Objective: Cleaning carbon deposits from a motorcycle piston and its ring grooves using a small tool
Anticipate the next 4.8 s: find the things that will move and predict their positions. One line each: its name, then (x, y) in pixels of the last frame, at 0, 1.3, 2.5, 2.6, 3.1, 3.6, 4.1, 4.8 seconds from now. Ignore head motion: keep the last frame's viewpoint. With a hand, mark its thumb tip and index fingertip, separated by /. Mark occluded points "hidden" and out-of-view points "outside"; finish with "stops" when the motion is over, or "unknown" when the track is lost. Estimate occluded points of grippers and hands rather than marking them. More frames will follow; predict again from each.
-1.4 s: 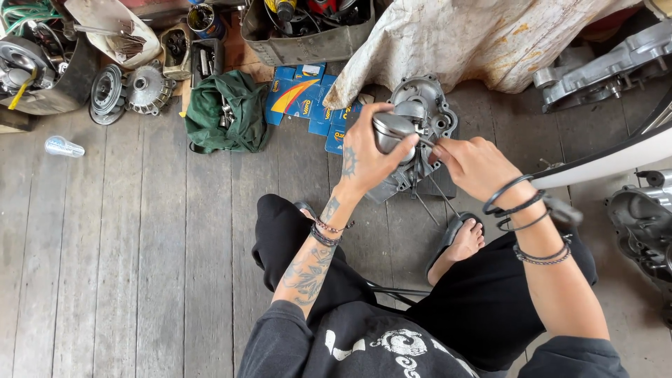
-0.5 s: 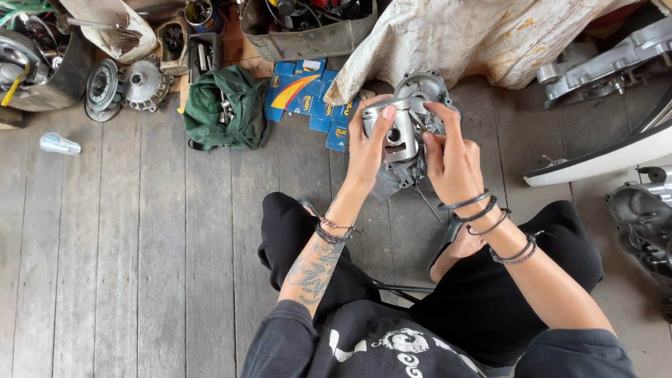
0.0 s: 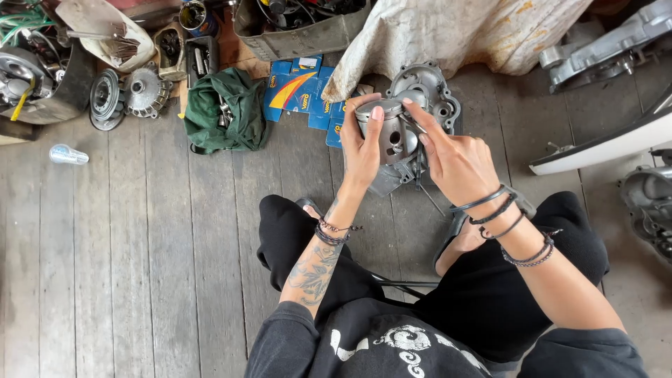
silver motorcycle piston: (387, 129) (370, 132) (381, 123) (376, 122) (377, 120) (381, 122) (381, 124) (387, 122)
dark-handled flat screwdriver: (462, 166) (455, 169) (477, 165) (468, 163) (439, 162) (429, 161) (427, 163) (438, 165)
left hand: (376, 110)/(378, 95) (333, 105)/(398, 81) (381, 125)/(372, 91) (382, 121)/(365, 91) (383, 110)/(360, 97) (391, 113)/(367, 104) (386, 114)/(374, 108) (396, 113)/(374, 102)
right hand: (426, 138)/(406, 105) (432, 130)/(435, 134) (431, 143)/(423, 147) (425, 141)/(417, 143) (409, 130)/(405, 118) (416, 126)/(394, 93) (413, 131)/(394, 97) (412, 119)/(399, 95)

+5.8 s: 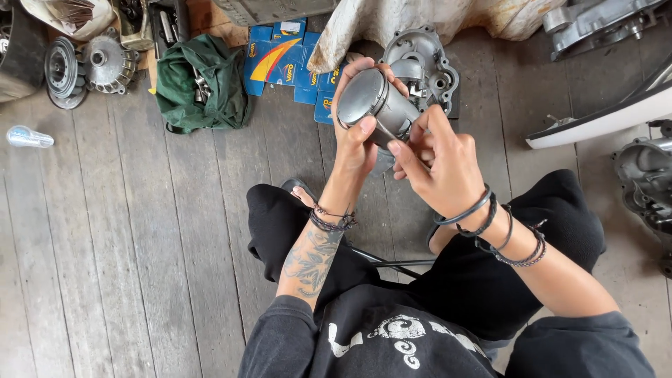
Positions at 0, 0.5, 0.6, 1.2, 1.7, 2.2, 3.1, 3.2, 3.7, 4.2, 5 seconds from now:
silver motorcycle piston: (376, 106) (353, 95) (356, 96) (353, 96) (332, 99) (341, 124) (380, 126) (386, 125) (404, 146) (407, 172) (417, 154)
dark-handled flat screwdriver: (420, 163) (406, 163) (406, 163) (403, 155) (511, 128) (440, 112) (428, 99) stops
small thin scraper piece: hidden hidden hidden hidden hidden hidden (418, 75) (420, 70) (424, 120) (435, 146) (444, 131)
left hand: (372, 122)/(374, 67) (343, 100)/(337, 60) (350, 98)/(338, 60) (341, 82)/(337, 60) (294, 78)/(327, 65) (292, 99)/(347, 84) (360, 91)/(381, 94) (379, 84)/(370, 101) (407, 97)/(439, 118) (384, 114)/(455, 149) (411, 118)/(446, 122)
right hand: (391, 144)/(418, 146) (398, 158)/(405, 172) (401, 159)/(405, 172) (398, 147)/(397, 170) (494, 121)/(490, 141) (435, 122)/(447, 114) (420, 76)/(418, 71) (426, 70)/(421, 69) (436, 129)/(431, 128) (443, 157)/(438, 154) (450, 136)/(450, 142)

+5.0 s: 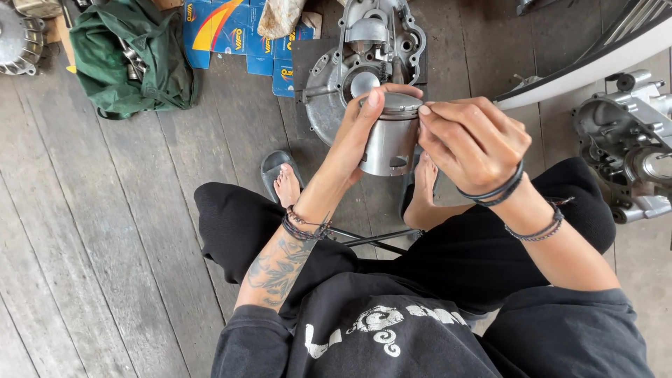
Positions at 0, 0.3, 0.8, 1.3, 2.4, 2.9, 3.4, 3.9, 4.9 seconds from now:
silver motorcycle piston: (391, 134) (385, 128) (386, 130) (389, 130) (392, 121) (319, 94) (282, 109) (333, 143) (381, 96)
small thin scraper piece: (420, 108) (417, 108) (412, 116) (419, 109) (434, 76) hidden hidden hidden hidden
left hand: (381, 94)/(420, 95) (387, 104)/(405, 81) (394, 96)/(406, 94) (415, 100)/(412, 98) (420, 131)/(412, 86) (292, 64)/(313, 61) (249, 83)/(271, 79) (308, 105)/(361, 78) (353, 70)/(368, 45)
right hand: (427, 113)/(427, 120) (421, 112)/(421, 114) (416, 118)/(421, 116) (422, 108)/(426, 110) (445, 80)/(442, 85) (380, 106)/(382, 109) (344, 144)/(349, 146) (376, 104)/(369, 97) (376, 152)/(411, 76)

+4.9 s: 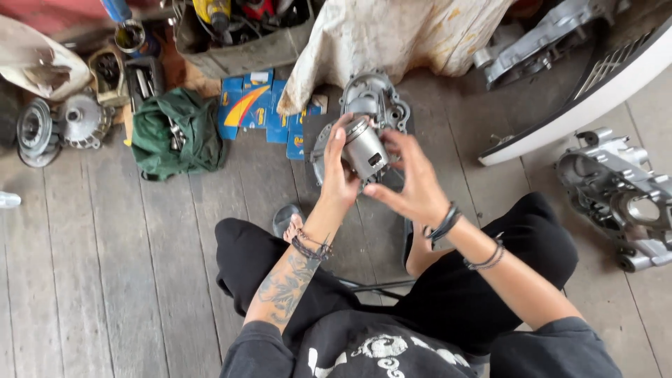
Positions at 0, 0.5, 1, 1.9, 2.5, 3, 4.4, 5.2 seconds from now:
silver motorcycle piston: (364, 148) (402, 138) (404, 141) (406, 153) (368, 160) (391, 163) (383, 153) (385, 149)
left hand: (341, 129)/(353, 114) (394, 163)/(382, 116) (404, 175)/(381, 122) (392, 182)/(379, 128) (360, 162)/(350, 98) (390, 171)/(372, 120) (390, 144)/(381, 135) (395, 146)/(377, 130)
right hand: (359, 186)/(383, 131) (426, 143)/(428, 102) (437, 130)/(424, 108) (431, 173)/(432, 114) (396, 199)/(402, 134) (404, 173)/(397, 119) (399, 140)/(399, 143) (402, 122)/(395, 121)

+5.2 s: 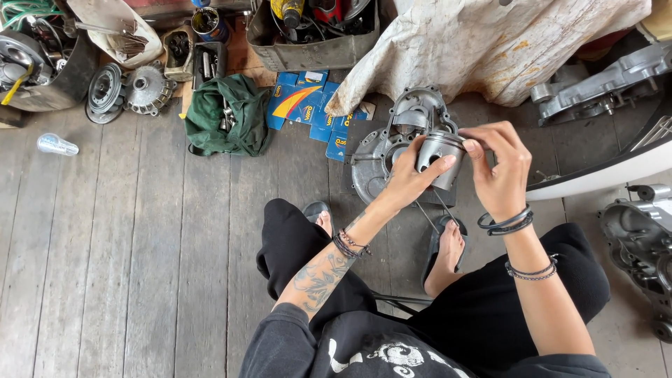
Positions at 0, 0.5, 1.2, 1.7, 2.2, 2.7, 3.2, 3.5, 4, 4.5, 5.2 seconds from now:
silver motorcycle piston: (440, 160) (439, 165) (429, 161) (432, 170) (433, 170) (436, 165) (442, 165) (441, 172) (376, 131) (369, 130) (383, 128)
dark-handled flat screwdriver: (429, 123) (429, 123) (429, 123) (429, 123) (429, 123) (429, 123) (429, 123) (429, 123) (429, 123) (419, 152) (406, 150)
small thin scraper piece: (460, 138) (461, 145) (447, 150) (449, 150) (452, 147) (448, 150) (456, 147) (458, 153) hidden hidden hidden
left hand: (453, 158)/(433, 140) (457, 162)/(439, 146) (447, 155)/(435, 135) (434, 138)/(440, 148) (434, 135)/(434, 149) (446, 156)/(440, 140) (464, 172)/(444, 137) (455, 154)/(448, 147) (351, 110)/(386, 105) (344, 108)/(380, 106) (361, 106)/(386, 105)
right hand: (469, 134)/(461, 133) (465, 142)/(461, 149) (446, 158)/(449, 150) (455, 153)/(456, 149) (458, 152)/(455, 149) (453, 154)/(451, 155) (462, 141)/(462, 147) (477, 156)/(460, 155) (441, 159)/(445, 153) (433, 164)/(450, 149) (483, 139)/(462, 124)

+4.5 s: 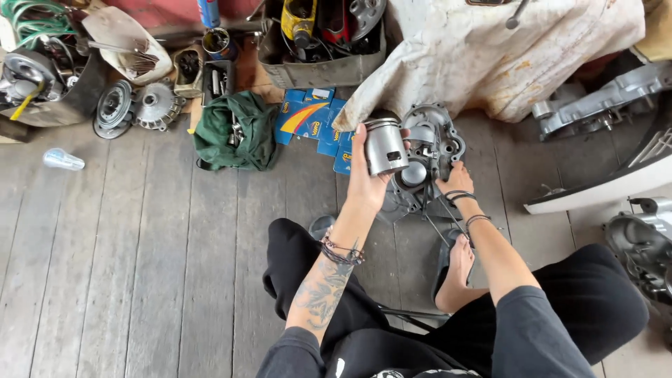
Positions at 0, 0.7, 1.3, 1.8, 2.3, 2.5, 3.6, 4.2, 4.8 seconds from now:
silver motorcycle piston: (384, 147) (399, 145) (412, 156) (427, 175) (430, 194) (433, 197) (420, 178) (401, 173) (395, 166)
dark-handled flat screwdriver: (437, 168) (486, 168) (555, 136) (531, 140) (509, 140) (494, 139) (429, 121) (409, 116) (398, 96)
left hand: (361, 126)/(394, 124) (380, 124)/(401, 123) (397, 132)/(427, 141) (414, 142)/(454, 157) (415, 164)/(463, 179) (414, 166)/(458, 172) (395, 169)/(446, 157) (372, 162)/(426, 147) (372, 154)/(426, 142)
right hand: (437, 180)/(454, 165) (499, 156)/(476, 142) (506, 138)/(504, 147) (490, 138)/(502, 144) (476, 144)/(500, 150) (476, 147)/(476, 140) (452, 174)/(453, 177) (474, 166)/(472, 171) (527, 100)/(536, 103)

